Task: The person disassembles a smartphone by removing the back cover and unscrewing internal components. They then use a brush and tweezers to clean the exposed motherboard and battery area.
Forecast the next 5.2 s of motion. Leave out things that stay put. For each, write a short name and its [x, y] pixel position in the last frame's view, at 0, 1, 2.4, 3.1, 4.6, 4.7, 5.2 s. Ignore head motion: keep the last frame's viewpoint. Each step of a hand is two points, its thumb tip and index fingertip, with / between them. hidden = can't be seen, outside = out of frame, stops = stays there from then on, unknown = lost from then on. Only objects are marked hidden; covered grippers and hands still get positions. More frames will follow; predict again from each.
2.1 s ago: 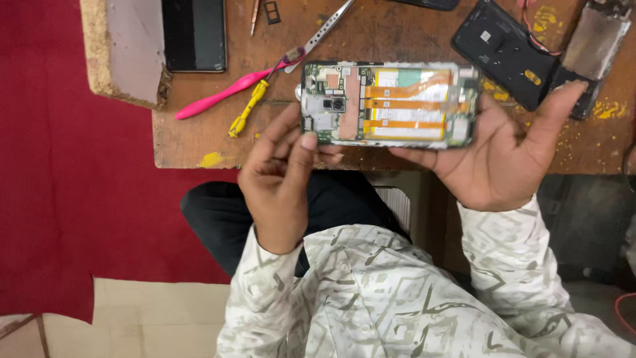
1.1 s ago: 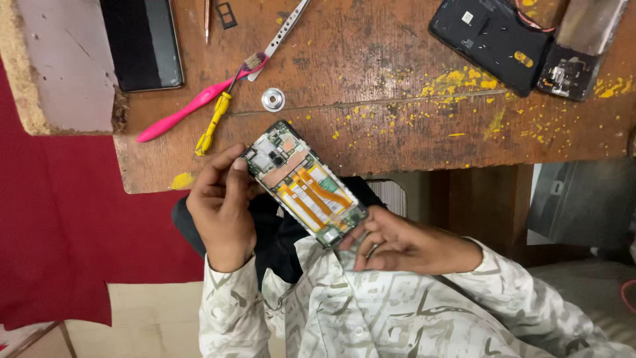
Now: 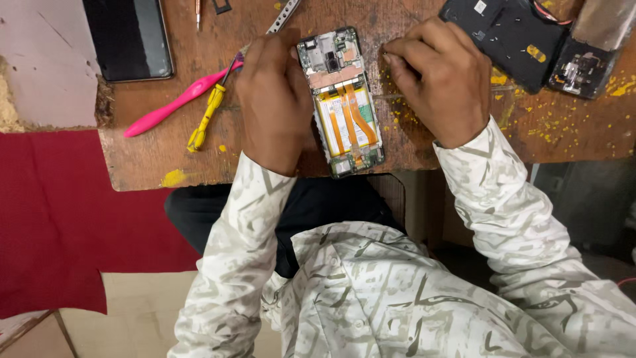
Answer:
left hand: [289, 52]/[295, 30] [268, 113]/[269, 98] [268, 114]/[270, 97] [268, 115]/[272, 98] [272, 111]/[272, 96] [272, 111]/[273, 96] [266, 121]/[271, 105]
right hand: [397, 57]/[393, 51] [481, 40]/[484, 28] [383, 89]/[390, 84] [451, 53]/[453, 46] [542, 45]/[551, 39] [550, 46]/[556, 43] [393, 242]/[378, 206]

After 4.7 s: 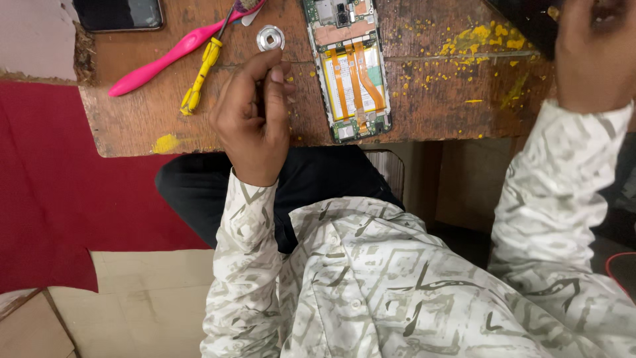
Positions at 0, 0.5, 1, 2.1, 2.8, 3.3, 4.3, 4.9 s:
opened smartphone with exposed battery: [347, 61] [347, 61] [347, 61] [347, 61] [349, 42] outside outside outside
left hand: [273, 72]/[275, 54] [267, 83]/[273, 64] [192, 244]/[162, 228] [378, 174]/[303, 135] [376, 127]/[293, 73] [392, 139]/[260, 66] [404, 106]/[367, 38] [398, 108]/[334, 9]
right hand: [582, 12]/[588, 10] [395, 222]/[380, 184] [407, 209]/[395, 188] [415, 186]/[391, 158] [432, 73]/[394, 73] [400, 38]/outside [469, 19]/outside [456, 19]/outside

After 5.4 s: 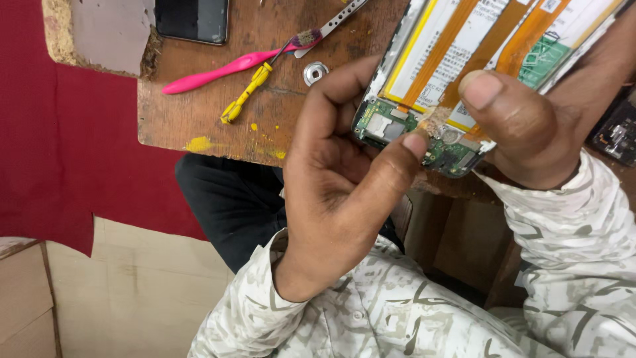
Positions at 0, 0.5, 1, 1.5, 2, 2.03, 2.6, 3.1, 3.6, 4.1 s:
opened smartphone with exposed battery: [489, 38] [478, 39] [469, 49] [453, 46] [426, 40] [427, 40] [412, 54] [415, 56] [417, 53] [450, 48]
left hand: [408, 143]/[378, 78] [409, 150]/[382, 111] [396, 119]/[380, 97] [380, 100]/[368, 84] [356, 115]/[341, 93] [353, 119]/[338, 95] [368, 172]/[334, 136] [372, 178]/[334, 140] [344, 178]/[304, 126] [345, 192]/[312, 148]
right hand: [478, 89]/outside [473, 87]/[521, 22] [468, 86]/[482, 60] [452, 86]/[487, 49] [422, 73]/[453, 26] [429, 67]/[454, 27] [428, 94]/[438, 16] [419, 101]/[436, 20] [418, 100]/[440, 14] [421, 126]/[449, 2]

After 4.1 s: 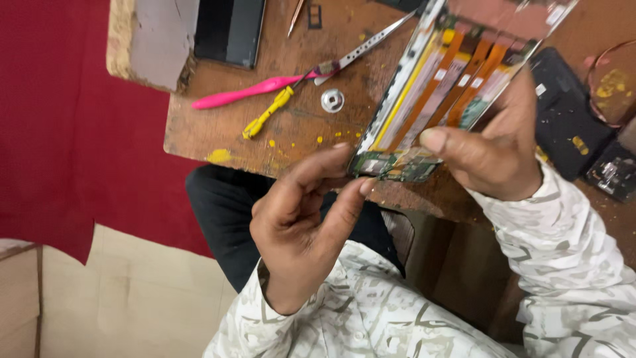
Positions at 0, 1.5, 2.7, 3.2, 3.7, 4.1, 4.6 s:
opened smartphone with exposed battery: [457, 75] [427, 94] [399, 113] [403, 116] [398, 117] [411, 59] [384, 112]
left hand: [363, 189]/[338, 149] [410, 128]/[357, 43] [366, 93]/[374, 76] [381, 106]/[383, 87] [368, 98]/[380, 81] [377, 158]/[332, 84] [354, 163]/[351, 123]
right hand: [433, 133]/[456, 42] [408, 172]/[409, 111] [403, 188]/[381, 119] [407, 185]/[388, 124] [404, 186]/[389, 124] [411, 115]/[417, 46] [451, 128]/[435, 122]

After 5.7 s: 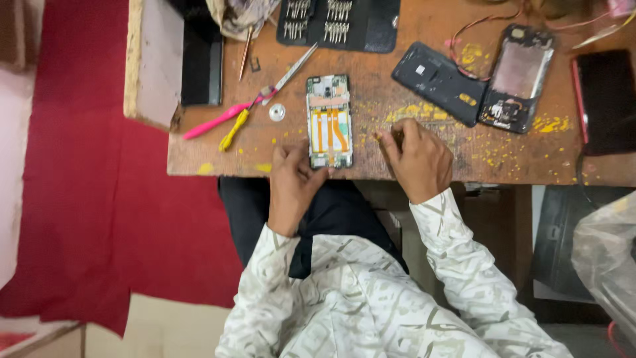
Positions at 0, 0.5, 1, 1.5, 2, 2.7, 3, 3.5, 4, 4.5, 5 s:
pink toothbrush: [230, 114] [230, 114] [230, 114] [230, 114] [230, 114] [230, 114] [237, 105] [234, 83] [273, 153] [296, 175] [302, 186]
left hand: [326, 170]/[308, 141] [326, 177]/[308, 146] [323, 175]/[303, 142] [324, 168]/[309, 137] [311, 174]/[301, 163] [227, 130]/[220, 114] [218, 108]/[218, 96] [210, 101]/[209, 98] [267, 161]/[269, 141] [286, 187]/[286, 163] [295, 199]/[293, 173]
right hand: [377, 130]/[397, 130] [379, 140]/[397, 139] [381, 139]/[396, 138] [370, 120]/[387, 122] [411, 206]/[403, 191] [413, 232]/[409, 211] [366, 168]/[368, 124] [338, 163]/[335, 111] stops

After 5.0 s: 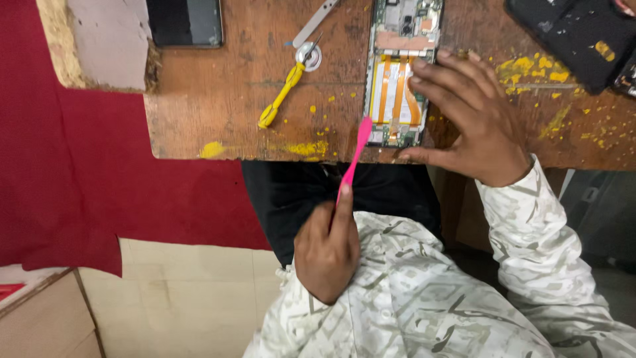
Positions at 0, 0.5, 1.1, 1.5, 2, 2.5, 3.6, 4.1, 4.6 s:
pink toothbrush: [347, 182] [346, 176] [349, 179] [350, 178] [341, 187] [347, 160] [346, 131] [339, 137] [343, 154]
left hand: [346, 214]/[346, 183] [349, 208]/[346, 176] [350, 213]/[349, 181] [348, 212]/[347, 181] [341, 215]/[341, 182] [348, 197]/[346, 163] [339, 176]/[342, 147] [332, 173]/[336, 152] [342, 178]/[345, 153]

